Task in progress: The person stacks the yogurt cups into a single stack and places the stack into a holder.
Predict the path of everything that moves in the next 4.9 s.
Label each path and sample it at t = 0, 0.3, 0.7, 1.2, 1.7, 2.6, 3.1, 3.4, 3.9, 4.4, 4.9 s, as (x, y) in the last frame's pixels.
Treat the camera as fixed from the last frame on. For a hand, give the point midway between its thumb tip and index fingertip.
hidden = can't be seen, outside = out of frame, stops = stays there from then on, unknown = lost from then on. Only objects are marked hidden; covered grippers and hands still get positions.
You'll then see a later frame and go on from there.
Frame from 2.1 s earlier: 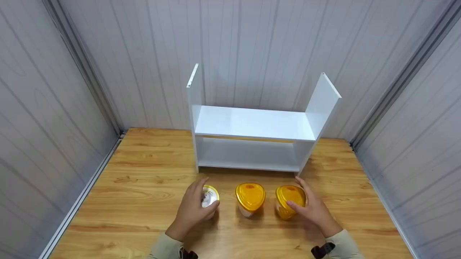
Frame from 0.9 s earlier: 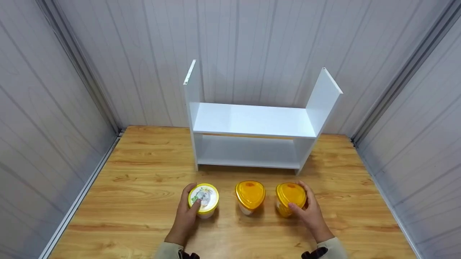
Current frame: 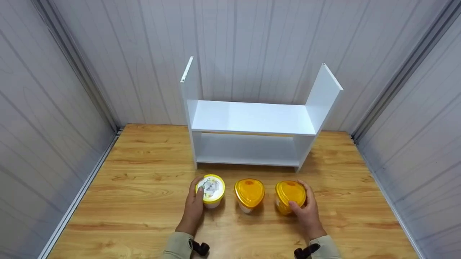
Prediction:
yogurt cup with triangular orange lid: (290, 196) (290, 196) (290, 196) (289, 195) (289, 194) (286, 184) (286, 181) (285, 179) (283, 175) (282, 171) (279, 170)
right hand: (292, 188) (292, 189) (292, 189) (291, 188) (292, 187) (289, 176) (289, 173) (287, 171) (286, 167) (284, 162) (282, 161)

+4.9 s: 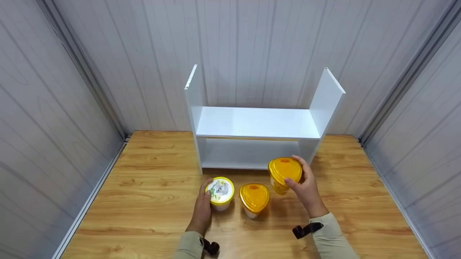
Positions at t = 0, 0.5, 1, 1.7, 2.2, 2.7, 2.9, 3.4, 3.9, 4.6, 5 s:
yogurt cup with triangular orange lid: (284, 174) (281, 172) (277, 172) (269, 171) (263, 172) (257, 172) (255, 172) (250, 174) (245, 175) (240, 176) (237, 176)
right hand: (287, 166) (284, 163) (279, 162) (271, 161) (265, 162) (259, 162) (257, 162) (251, 163) (246, 165) (241, 165) (238, 166)

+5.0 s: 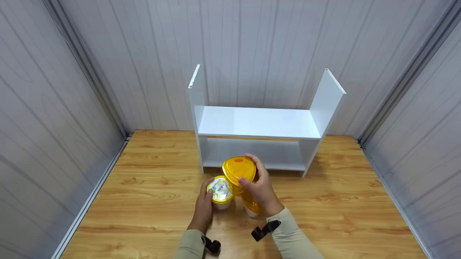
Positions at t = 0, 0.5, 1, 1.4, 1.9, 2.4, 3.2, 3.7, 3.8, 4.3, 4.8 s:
yogurt cup with triangular orange lid: (238, 174) (234, 175) (230, 177) (227, 177) (224, 177) stops
right hand: (240, 164) (235, 165) (229, 167) (227, 166) (224, 167) (222, 168) (220, 167) (220, 166) (220, 166) (224, 163) (242, 159)

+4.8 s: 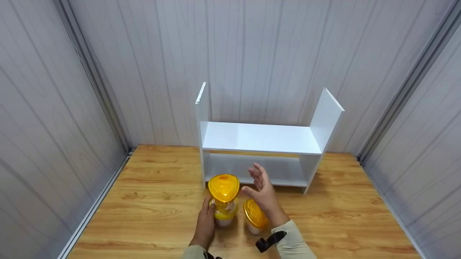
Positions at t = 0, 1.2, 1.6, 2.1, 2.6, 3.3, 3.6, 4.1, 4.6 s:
right hand: (245, 173) (263, 188) (261, 190) (261, 193) (260, 198) (259, 203) stops

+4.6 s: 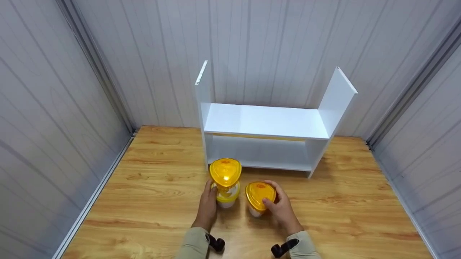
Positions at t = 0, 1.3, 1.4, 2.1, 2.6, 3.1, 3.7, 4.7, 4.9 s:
yogurt cup with triangular orange lid: (260, 199) (262, 192) (262, 192) (266, 187) (266, 183) (265, 180) (264, 177) (264, 172) (264, 171)
right hand: (261, 187) (264, 181) (264, 180) (268, 174) (268, 171) (266, 167) (266, 163) (266, 157) (265, 156)

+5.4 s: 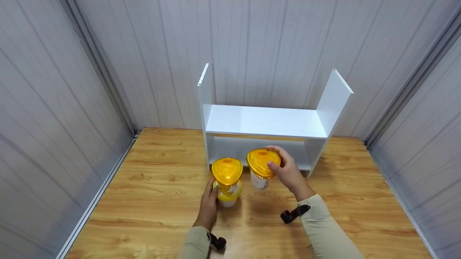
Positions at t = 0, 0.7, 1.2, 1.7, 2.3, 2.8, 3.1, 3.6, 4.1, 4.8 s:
yogurt cup with triangular orange lid: (263, 168) (261, 165) (262, 164) (261, 162) (260, 159) (259, 158) (258, 156) (256, 154) (253, 152) (245, 151)
right hand: (263, 153) (262, 150) (263, 149) (262, 146) (261, 143) (260, 142) (260, 140) (258, 137) (255, 136) (246, 133)

